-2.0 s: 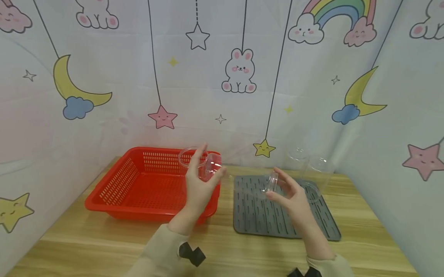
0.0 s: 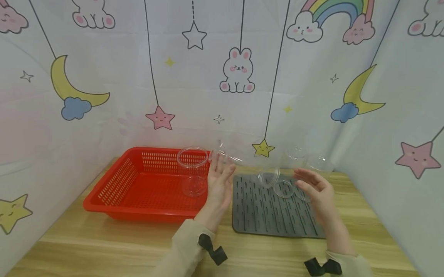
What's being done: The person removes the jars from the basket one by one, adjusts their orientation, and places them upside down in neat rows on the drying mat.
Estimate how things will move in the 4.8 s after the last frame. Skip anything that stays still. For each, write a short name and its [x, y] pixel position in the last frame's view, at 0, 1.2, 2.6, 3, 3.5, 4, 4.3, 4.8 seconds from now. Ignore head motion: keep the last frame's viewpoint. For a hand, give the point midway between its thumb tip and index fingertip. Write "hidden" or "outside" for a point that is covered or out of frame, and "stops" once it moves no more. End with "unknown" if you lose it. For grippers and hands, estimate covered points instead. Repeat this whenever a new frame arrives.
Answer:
tall slim clear plastic jar: [244, 165] [254, 166] [263, 171] stops
left hand: [222, 157] [245, 160] [259, 161] [260, 159] [261, 158] [260, 157] [258, 159] [238, 148]
right hand: [293, 175] [329, 200] [322, 203] stops

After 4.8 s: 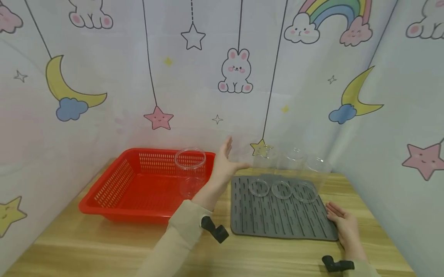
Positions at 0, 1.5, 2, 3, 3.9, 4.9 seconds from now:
wide clear plastic jar: [191, 173] [191, 173] [192, 173] [188, 170] [184, 158] [203, 172]
left hand: [237, 149] [182, 165] [189, 164] [182, 160] [180, 151] [214, 170]
right hand: [323, 207] [323, 206] [323, 207] [323, 207] [327, 193] [290, 175]

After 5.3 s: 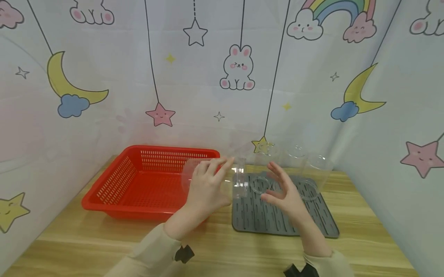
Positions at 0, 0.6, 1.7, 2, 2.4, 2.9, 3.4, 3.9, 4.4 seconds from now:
wide clear plastic jar: [215, 178] [223, 183] [241, 175] [244, 170] [242, 171] [245, 172] [258, 173] [269, 179] [283, 181]
left hand: [228, 176] [238, 186] [206, 162] [205, 165] [215, 165] [225, 168] [234, 168] [252, 173] [271, 177]
right hand: [261, 176] [246, 180] [263, 175] [267, 172] [264, 173] [268, 173] [279, 173] [325, 179] [332, 194]

